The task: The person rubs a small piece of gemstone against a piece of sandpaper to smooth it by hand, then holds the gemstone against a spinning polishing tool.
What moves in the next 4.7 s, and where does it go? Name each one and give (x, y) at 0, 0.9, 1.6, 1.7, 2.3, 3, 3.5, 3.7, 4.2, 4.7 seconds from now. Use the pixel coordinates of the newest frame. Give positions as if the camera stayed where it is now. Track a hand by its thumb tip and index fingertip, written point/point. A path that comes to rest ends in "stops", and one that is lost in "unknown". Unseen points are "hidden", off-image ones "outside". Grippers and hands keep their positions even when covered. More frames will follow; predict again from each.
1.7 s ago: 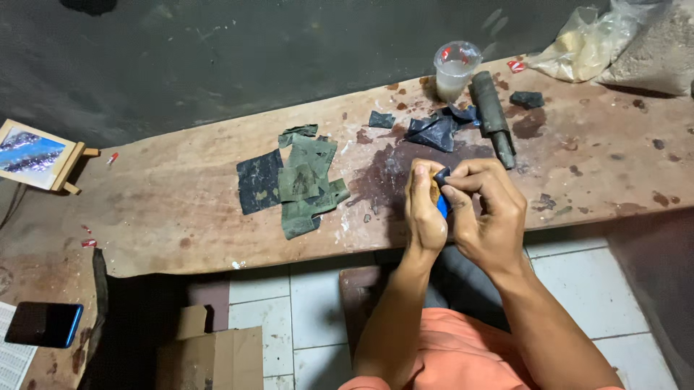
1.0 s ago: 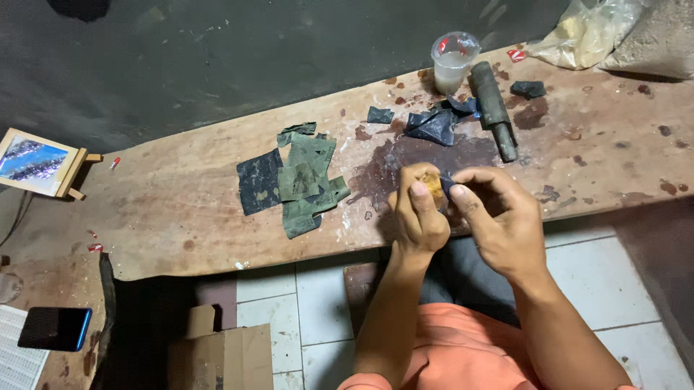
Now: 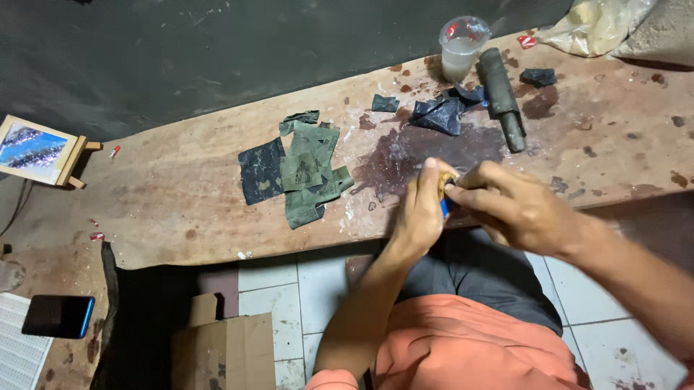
amber and blue gemstone piece: (444, 195) (419, 188) (420, 176) (406, 171) (408, 192) (421, 181) (423, 195) (420, 201) (422, 207) (413, 203)
small folded dark sandpaper piece: (450, 186) (434, 200) (426, 160) (418, 188) (465, 183) (445, 181) (444, 199) (439, 205) (435, 206) (431, 207)
left hand: (429, 162)/(458, 182) (411, 197)/(429, 173) (390, 148)/(430, 154) (377, 146)/(418, 152) (368, 162)/(427, 179) (411, 182)/(425, 171) (417, 210)/(430, 178) (413, 219)/(425, 178) (407, 175)/(434, 213) (411, 223)/(418, 183)
right hand: (471, 211)/(452, 192) (438, 195)/(428, 195) (432, 166)/(429, 159) (418, 197)/(418, 190) (481, 180)/(475, 168) (443, 188)/(440, 173) (443, 190)/(434, 199) (439, 196)/(431, 204) (430, 216)/(432, 207) (429, 196)/(426, 203)

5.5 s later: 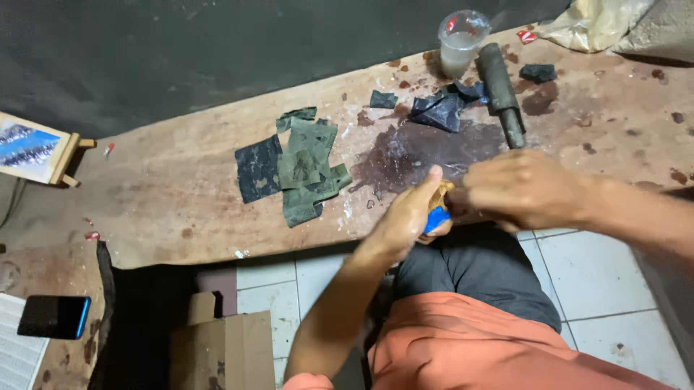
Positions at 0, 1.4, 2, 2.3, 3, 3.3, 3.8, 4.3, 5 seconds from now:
amber and blue gemstone piece: (439, 208) (426, 201) (427, 194) (422, 202) (439, 224) (436, 231) (417, 184) (426, 199) (413, 193)
small folded dark sandpaper piece: hidden hidden (469, 160) (482, 178) (496, 210) (503, 222) (432, 189) (432, 182) (432, 191)
left hand: (435, 169)/(443, 212) (414, 179)/(408, 178) (406, 161)/(441, 194) (400, 163)/(441, 190) (414, 180)/(465, 217) (406, 194)/(463, 230) (382, 170)/(423, 168) (401, 183)/(426, 175) (383, 174)/(418, 173)
right hand: (489, 193)/(474, 208) (443, 211)/(428, 205) (467, 166)/(461, 170) (484, 180)/(476, 179) (501, 215)/(490, 208) (504, 228)/(492, 214) (439, 212)/(432, 193) (441, 198)/(437, 180) (430, 213)/(423, 205)

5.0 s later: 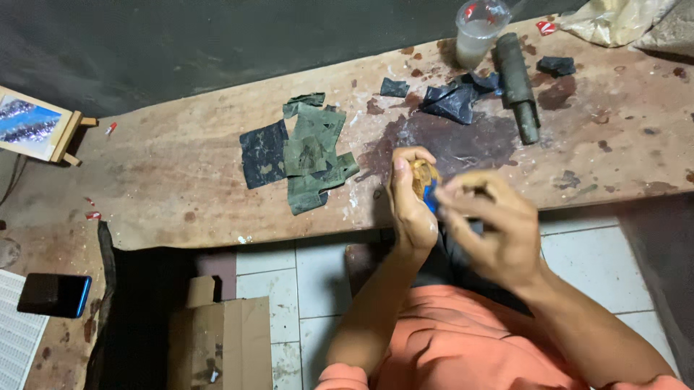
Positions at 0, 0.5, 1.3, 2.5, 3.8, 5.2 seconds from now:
amber and blue gemstone piece: (426, 185) (431, 194) (436, 190) (446, 189) (428, 182) (439, 184)
small folded dark sandpaper piece: (446, 184) (446, 190) (445, 177) (451, 163) (449, 198) (462, 194)
left hand: (396, 164)/(432, 164) (418, 168)/(438, 163) (420, 165)/(451, 164) (424, 159)/(451, 163) (399, 155)/(447, 151) (399, 174)/(443, 171)
right hand: (444, 206)/(437, 198) (453, 202)/(450, 191) (456, 186)/(451, 179) (461, 173)/(458, 160) (457, 209)/(455, 196) (455, 203)/(457, 201)

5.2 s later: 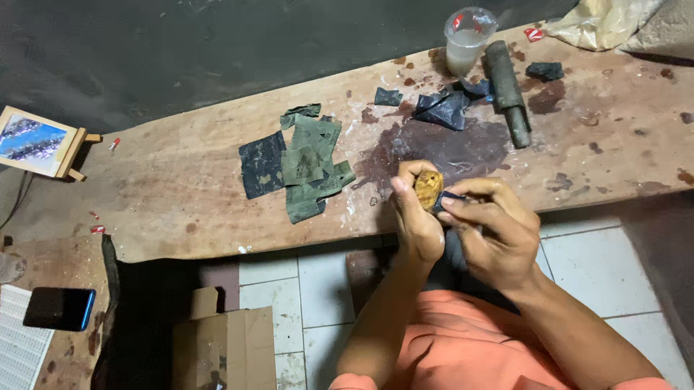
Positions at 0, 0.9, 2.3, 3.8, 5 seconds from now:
amber and blue gemstone piece: (428, 190) (435, 196) (442, 201) (428, 197) (430, 135)
small folded dark sandpaper piece: (449, 199) (441, 187) (441, 179) (437, 184) (514, 139)
left hand: (390, 181)/(433, 177) (409, 171)/(446, 175) (413, 173)/(446, 178) (403, 166)/(431, 180) (441, 147)/(440, 114)
right hand: (443, 208)/(444, 206) (445, 192)/(449, 192) (444, 185)/(450, 186) (443, 187)/(443, 185) (515, 146)/(519, 137)

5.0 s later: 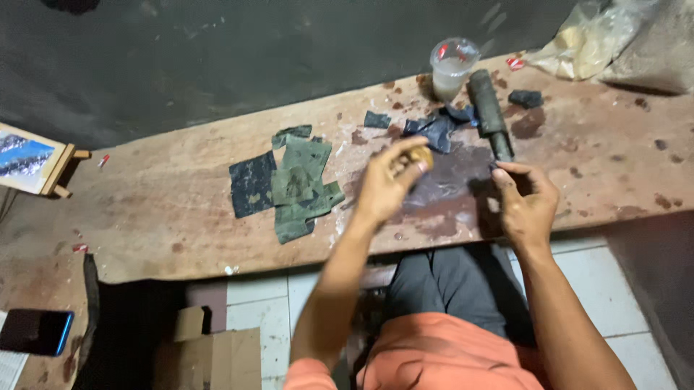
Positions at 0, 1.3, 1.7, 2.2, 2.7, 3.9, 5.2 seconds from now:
amber and blue gemstone piece: (413, 161) hidden (463, 56) (472, 34) (458, 7) (473, 30) (400, 151)
small folded dark sandpaper piece: (494, 166) (503, 163) (504, 164) (505, 163) (504, 163) (505, 165) (416, 149)
left hand: (424, 173)/(423, 142) (459, 60)/(455, 57) (465, 47)/(466, 45) (460, 46)/(469, 20) (446, 9)/(432, 6) (457, 28)/(474, 34) (360, 143)/(407, 124)
right hand: (496, 172)/(500, 164) (505, 167)/(509, 163) (506, 168)/(511, 163) (507, 168)/(512, 163) (506, 168)/(511, 164) (506, 169)/(512, 166) (415, 154)/(418, 152)

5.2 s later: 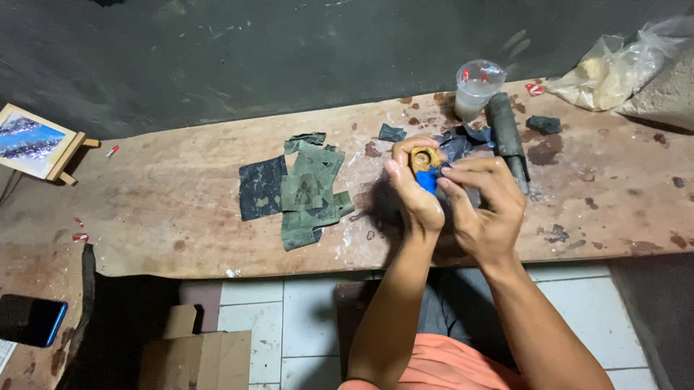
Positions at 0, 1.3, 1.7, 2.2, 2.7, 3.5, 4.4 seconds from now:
amber and blue gemstone piece: (424, 170) (420, 187) (416, 178) (423, 179) (424, 186) (425, 183) (430, 186)
small folded dark sandpaper piece: (442, 170) (423, 180) (420, 187) (423, 192) (431, 180) (428, 198) (437, 193)
left hand: (384, 158)/(433, 143) (409, 165)/(433, 161) (401, 162)/(420, 156) (406, 160)/(433, 162) (408, 162)/(431, 161) (408, 163)/(433, 163) (416, 171)/(442, 162)
right hand: (441, 174)/(445, 173) (428, 182)/(427, 183) (422, 189)/(421, 189) (427, 197)/(426, 197) (433, 183)/(433, 183) (429, 200)/(430, 201) (440, 196)/(442, 197)

